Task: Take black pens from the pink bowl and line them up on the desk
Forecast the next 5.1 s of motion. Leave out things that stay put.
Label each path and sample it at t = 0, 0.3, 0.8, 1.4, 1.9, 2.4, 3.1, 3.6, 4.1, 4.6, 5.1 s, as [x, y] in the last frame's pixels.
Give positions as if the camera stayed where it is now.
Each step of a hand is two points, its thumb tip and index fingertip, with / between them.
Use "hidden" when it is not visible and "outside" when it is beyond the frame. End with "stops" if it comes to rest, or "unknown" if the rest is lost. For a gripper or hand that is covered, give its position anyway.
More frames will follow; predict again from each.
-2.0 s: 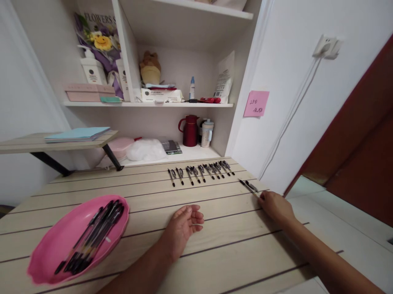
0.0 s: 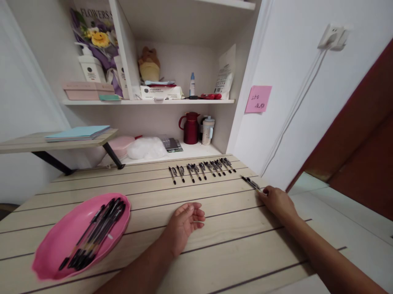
black pen: hidden hidden hidden hidden [173, 218] [197, 220] [198, 223] stops
clear and black pen cap: hidden hidden hidden hidden [177, 195] [200, 199] [220, 183] [241, 179] stops
left hand: [194, 206]/[199, 206] [195, 207]/[199, 207] [117, 193]/[126, 190] [96, 231]/[96, 235] [179, 207]/[174, 209] [205, 204]/[201, 209] [203, 206]/[207, 207] [205, 205]/[208, 208] [205, 204]/[208, 208] [206, 206]/[207, 210] [204, 205]/[205, 210]
right hand: [260, 192]/[264, 196] [235, 199]/[240, 206] [196, 216]/[202, 223] [195, 218]/[202, 225] [194, 195]/[187, 205] [198, 186]/[196, 196] [216, 183]/[214, 188] [244, 184]/[245, 185] [240, 183]/[243, 183] [209, 193]/[211, 203] [206, 193]/[201, 201]

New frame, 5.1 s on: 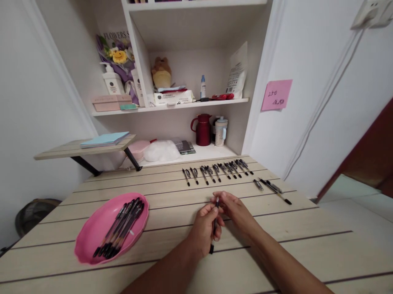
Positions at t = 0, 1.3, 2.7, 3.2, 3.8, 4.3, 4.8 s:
right hand: [221, 195]/[216, 203] [219, 201]/[218, 205] [269, 197]/[274, 202] [264, 193]/[270, 196] [264, 186]/[270, 193] [264, 190]/[269, 193] [274, 186]/[278, 193]

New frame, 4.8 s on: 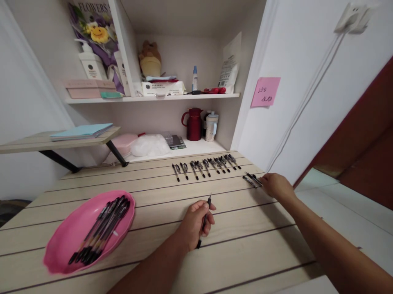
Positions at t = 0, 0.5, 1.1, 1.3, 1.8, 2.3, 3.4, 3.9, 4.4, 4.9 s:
black pen: [204, 222] [204, 222] [204, 222] [204, 222] [204, 221] [204, 221] [250, 187] [250, 187] [252, 190] [252, 190]
left hand: [209, 204]/[213, 209] [209, 204]/[213, 209] [209, 204]/[213, 209] [209, 203]/[213, 209] [209, 204]/[213, 209] [208, 203]/[213, 209] [201, 198]/[206, 195] [203, 198]/[207, 196] [199, 194]/[200, 196] [103, 215]/[104, 218]
right hand: [259, 180]/[262, 186] [255, 187]/[258, 190] [258, 187]/[259, 189] [252, 183]/[256, 187] [252, 184]/[257, 187] [251, 182]/[258, 186] [259, 196]/[262, 200] [259, 193]/[262, 198] [205, 205]/[205, 211] [188, 206]/[190, 210]

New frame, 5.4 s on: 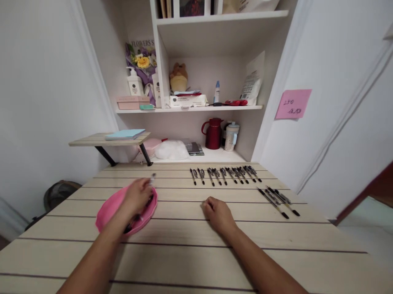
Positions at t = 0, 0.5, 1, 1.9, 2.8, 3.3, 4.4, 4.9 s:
black pen: [147, 186] [217, 221] [216, 220] [217, 227] stops
clear and black pen cap: [152, 178] [220, 201] [221, 198] [252, 192] [255, 193] stops
left hand: [153, 190]/[154, 188] [224, 205]/[220, 203] [225, 208]/[225, 208] [224, 215]/[227, 214] [225, 217]/[228, 215] [226, 213]/[228, 213] [227, 213]/[229, 216] [226, 213]/[229, 217]
right hand: [206, 204]/[205, 211] [219, 191]/[217, 198] [223, 188]/[219, 194] [248, 195]/[252, 193] [257, 197]/[261, 199] [242, 195]/[241, 202] [230, 199]/[224, 202] [226, 203]/[223, 206]

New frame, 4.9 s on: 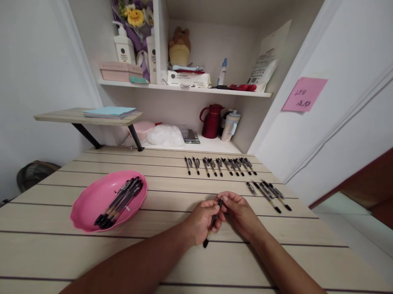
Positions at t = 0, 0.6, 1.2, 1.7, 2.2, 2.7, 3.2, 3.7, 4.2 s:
black pen: [213, 222] [213, 221] [211, 221] [210, 221] [211, 220] [212, 213] [239, 193] [254, 194] [257, 199]
left hand: [222, 207]/[224, 211] [223, 207]/[225, 212] [221, 208]/[224, 211] [222, 208]/[224, 211] [222, 208]/[224, 211] [216, 200]/[218, 200] [207, 190]/[211, 190] [213, 195]/[216, 194] [214, 195]/[216, 195]
right hand: [224, 198]/[219, 199] [227, 195]/[221, 197] [261, 195]/[264, 193] [260, 199]/[259, 198] [261, 197]/[260, 196] [243, 199]/[245, 210] [243, 205]/[242, 210] [258, 201]/[258, 207] [240, 201]/[240, 207]

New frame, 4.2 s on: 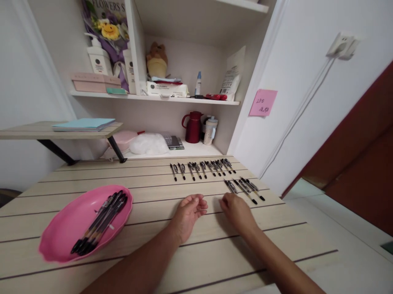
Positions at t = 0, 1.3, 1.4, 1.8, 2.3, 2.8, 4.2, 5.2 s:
black pen: hidden [174, 204] [184, 207] [197, 220] [199, 226] stops
clear and black pen cap: hidden [182, 186] [191, 190] [201, 202] [219, 187] [230, 176] [218, 188] [218, 188]
left hand: [199, 199]/[202, 198] [180, 199]/[176, 199] [191, 201]/[186, 201] [205, 210]/[200, 212] [205, 212]/[210, 214] [206, 212]/[210, 216] [203, 208]/[206, 213] [203, 208]/[206, 214]
right hand: [223, 201]/[224, 206] [196, 194]/[191, 204] [201, 191]/[193, 201] [203, 188]/[199, 198] [223, 178]/[216, 182] [227, 181]/[229, 178] [205, 197]/[200, 201] [205, 198]/[201, 202]

